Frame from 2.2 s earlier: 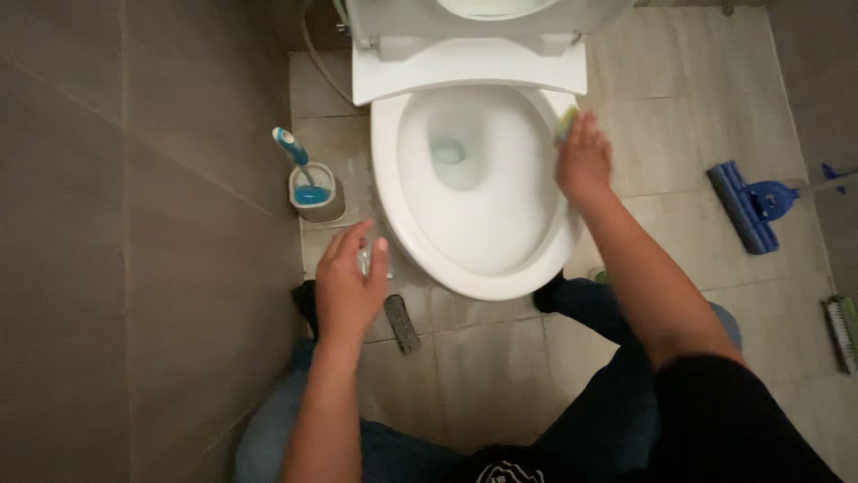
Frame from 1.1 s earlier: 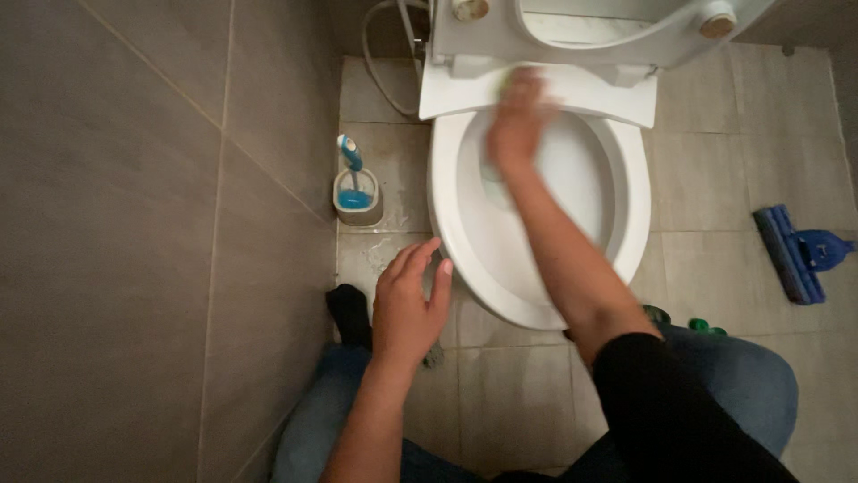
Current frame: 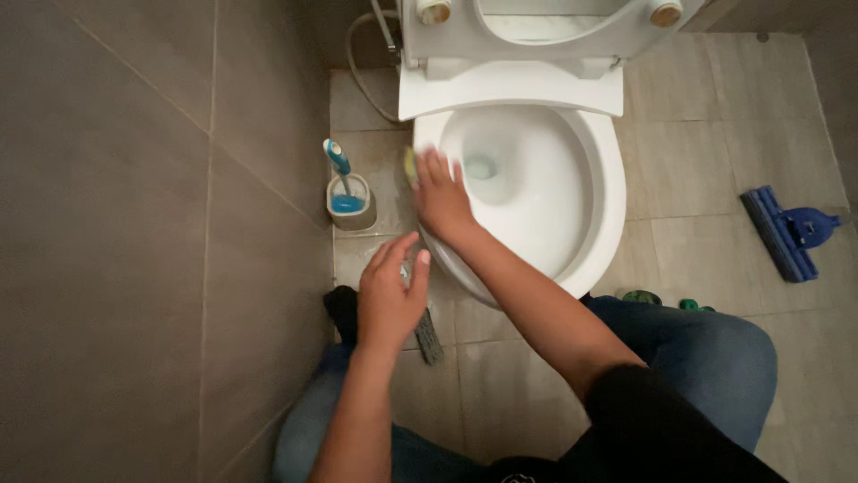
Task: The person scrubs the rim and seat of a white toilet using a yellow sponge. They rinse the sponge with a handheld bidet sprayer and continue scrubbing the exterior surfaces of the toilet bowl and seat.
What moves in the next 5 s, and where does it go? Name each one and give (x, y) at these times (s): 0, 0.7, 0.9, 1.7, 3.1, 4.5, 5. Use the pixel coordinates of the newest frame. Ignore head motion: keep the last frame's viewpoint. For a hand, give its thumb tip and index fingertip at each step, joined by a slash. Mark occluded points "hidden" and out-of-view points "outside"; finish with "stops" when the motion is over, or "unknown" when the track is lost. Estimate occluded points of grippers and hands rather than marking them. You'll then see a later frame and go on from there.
yellow sponge with green scouring side: (413, 165) (439, 178) (486, 273) (561, 171) hidden hidden (406, 146)
left hand: (426, 252)/(417, 233) (433, 247)/(425, 230) (416, 252)/(404, 235) (414, 251)/(404, 234) (417, 247)/(404, 231) (411, 237)/(394, 221) (404, 167)/(388, 160)
right hand: (418, 188)/(425, 157) (437, 196)/(441, 204) (503, 295)/(490, 280) (568, 178)/(563, 152) (518, 320)/(490, 307) (402, 171)/(411, 156) (466, 247)/(448, 201)

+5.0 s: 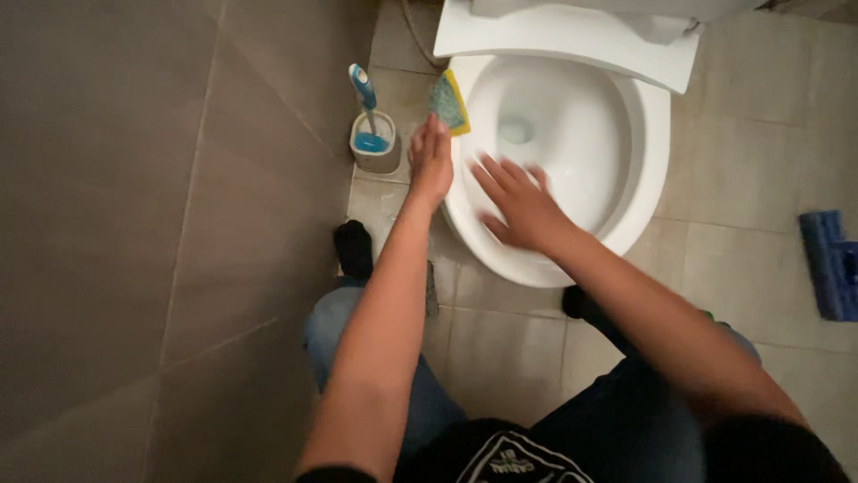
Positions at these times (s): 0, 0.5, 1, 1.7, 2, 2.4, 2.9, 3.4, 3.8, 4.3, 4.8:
yellow sponge with green scouring side: (449, 103) (428, 156) (408, 205) (443, 88) (441, 205) (544, 269) (599, 117) (558, 233) (589, 151) (537, 324) (650, 174)
left hand: (442, 123)/(430, 115) (422, 76)/(413, 77) (424, 218)/(421, 218) (458, 119)/(448, 81) (452, 228)/(452, 194) (546, 309)/(562, 280) (607, 167)/(605, 140) (544, 265)/(541, 248) (580, 202)/(571, 186) (528, 327)/(533, 313) (517, 232)/(500, 202)
right hand: (486, 215)/(477, 165) (602, 225)/(613, 190) (637, 213)/(640, 188) (649, 206)/(644, 183) (693, 202)/(672, 182) (766, 210)/(735, 186) (768, 211)/(737, 190) (787, 216)/(746, 193) (782, 209)/(741, 185) (573, 289)/(571, 241) (665, 183)/(658, 179)

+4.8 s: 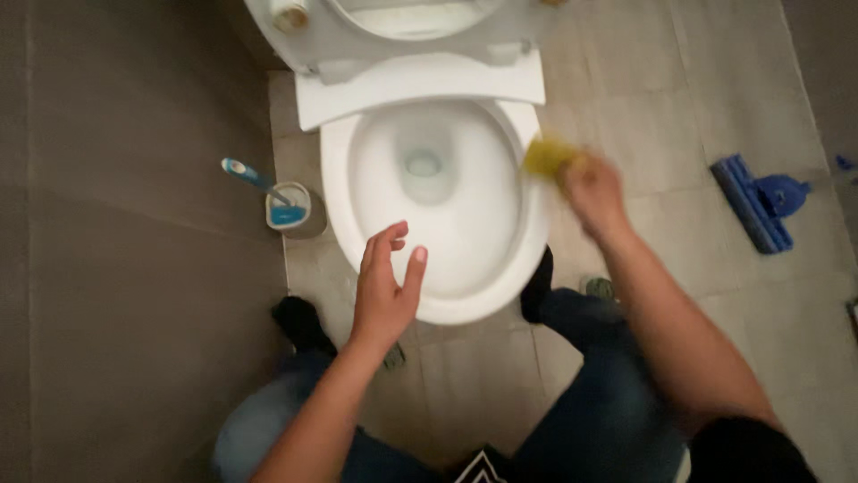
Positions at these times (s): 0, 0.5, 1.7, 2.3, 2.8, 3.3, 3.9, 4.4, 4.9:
yellow sponge with green scouring side: (548, 158) (407, 67) (458, 101) (427, 116) (357, 91) (509, 52) (429, 225) (460, 211) (465, 205)
left hand: (419, 254)/(400, 227) (392, 242)/(374, 214) (366, 245)/(354, 218) (369, 244)/(359, 218) (362, 246)/(355, 219) (357, 237)/(352, 212) (400, 216)/(391, 183) (426, 185)/(437, 193) (441, 216)/(441, 196)
right hand: (562, 164)/(558, 160) (414, 109)/(405, 69) (475, 106)/(467, 92) (451, 112)/(438, 103) (369, 126)/(357, 94) (475, 72)/(489, 49) (432, 215)/(424, 199) (470, 226)/(462, 192) (463, 222)/(459, 208)

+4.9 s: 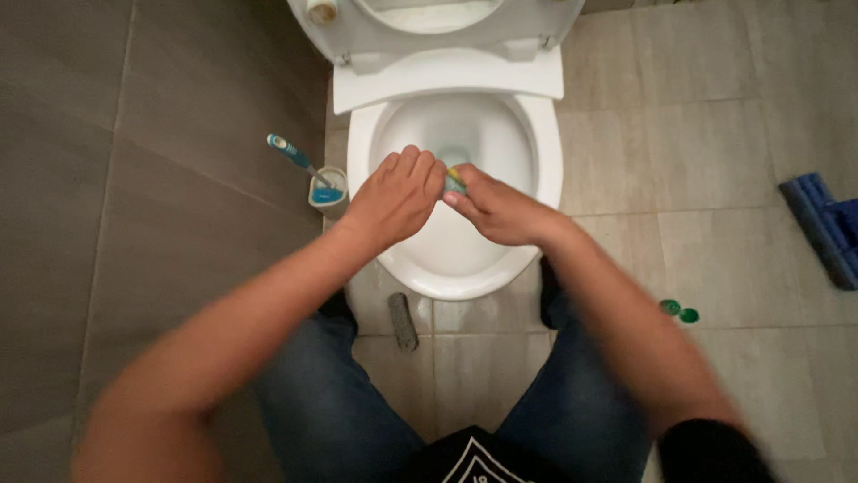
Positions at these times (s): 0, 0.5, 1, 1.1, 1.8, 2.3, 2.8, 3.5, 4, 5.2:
yellow sponge with green scouring side: (453, 181) (457, 156) (471, 169) (467, 180) (461, 133) (472, 192) (480, 195) (459, 195) (608, 99) (392, 143)
left hand: (430, 189)/(431, 171) (453, 136)/(456, 170) (450, 174)/(462, 131) (456, 176)/(461, 150) (444, 137)/(435, 135) (444, 218)/(426, 192) (462, 201)/(458, 173) (455, 198)/(436, 155) (417, 215)/(382, 168) (339, 193)/(315, 165)
right hand: (446, 195)/(449, 185) (468, 169)/(471, 145) (469, 154)/(496, 182) (464, 166)/(492, 192) (472, 148)/(490, 124) (468, 209)/(476, 181) (488, 189)/(490, 190) (471, 193)/(478, 164) (595, 106)/(603, 96) (395, 166)/(379, 138)

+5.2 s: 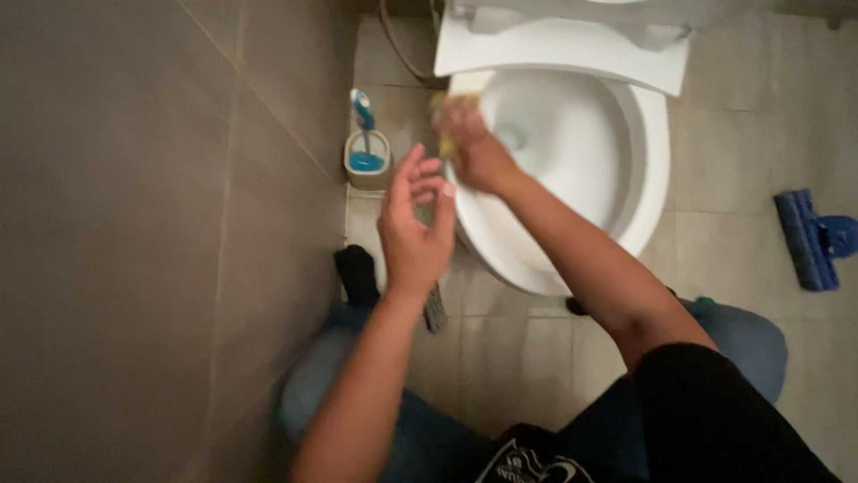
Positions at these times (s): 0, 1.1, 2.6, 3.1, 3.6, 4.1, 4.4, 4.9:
yellow sponge with green scouring side: (453, 121) (560, 258) (501, 85) (551, 270) (605, 114) (526, 252) (469, 108) (509, 257)
left hand: (448, 186)/(417, 147) (452, 192)/(431, 159) (435, 167)/(445, 149) (432, 164)/(443, 149) (433, 157)/(443, 144) (410, 162)/(420, 142) (410, 154)/(424, 136) (402, 157)/(411, 146)
right hand: (451, 148)/(438, 113) (547, 280)/(551, 256) (510, 79)/(502, 95) (564, 279)/(544, 251) (620, 132)/(602, 104) (521, 253)/(530, 262) (459, 99)/(454, 118) (519, 258)/(504, 250)

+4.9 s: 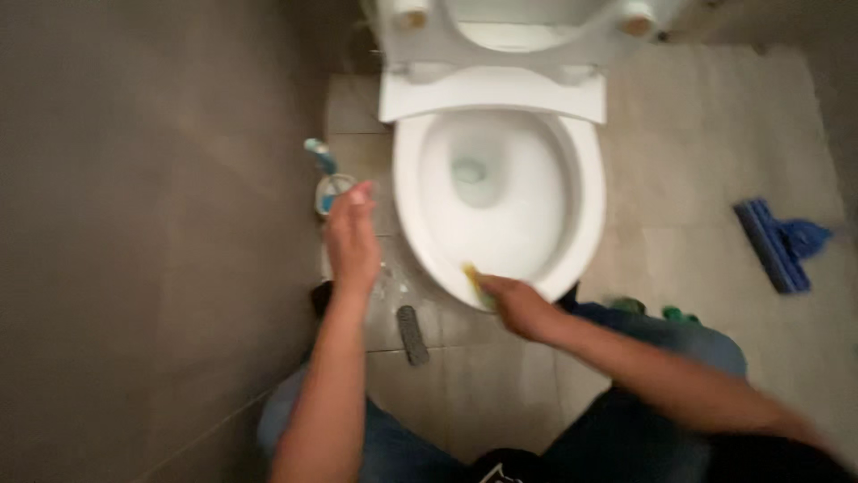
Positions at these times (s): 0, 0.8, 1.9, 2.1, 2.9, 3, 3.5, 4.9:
yellow sponge with green scouring side: (477, 283) (541, 263) (482, 306) (411, 193) (508, 290) (529, 270) (521, 261) (559, 292)
left hand: (357, 196)/(369, 187) (389, 196)/(400, 189) (479, 305)/(474, 285) (420, 210)/(407, 197) (508, 291)/(503, 268) (533, 268)/(519, 246) (527, 258)/(514, 261) (559, 303)/(570, 280)
right hand: (486, 283)/(473, 277) (560, 285)/(546, 265) (500, 307)/(479, 291) (529, 248)/(531, 214) (662, 196)/(654, 180) (684, 191)/(672, 178) (706, 194)/(686, 184) (612, 268)/(609, 226)

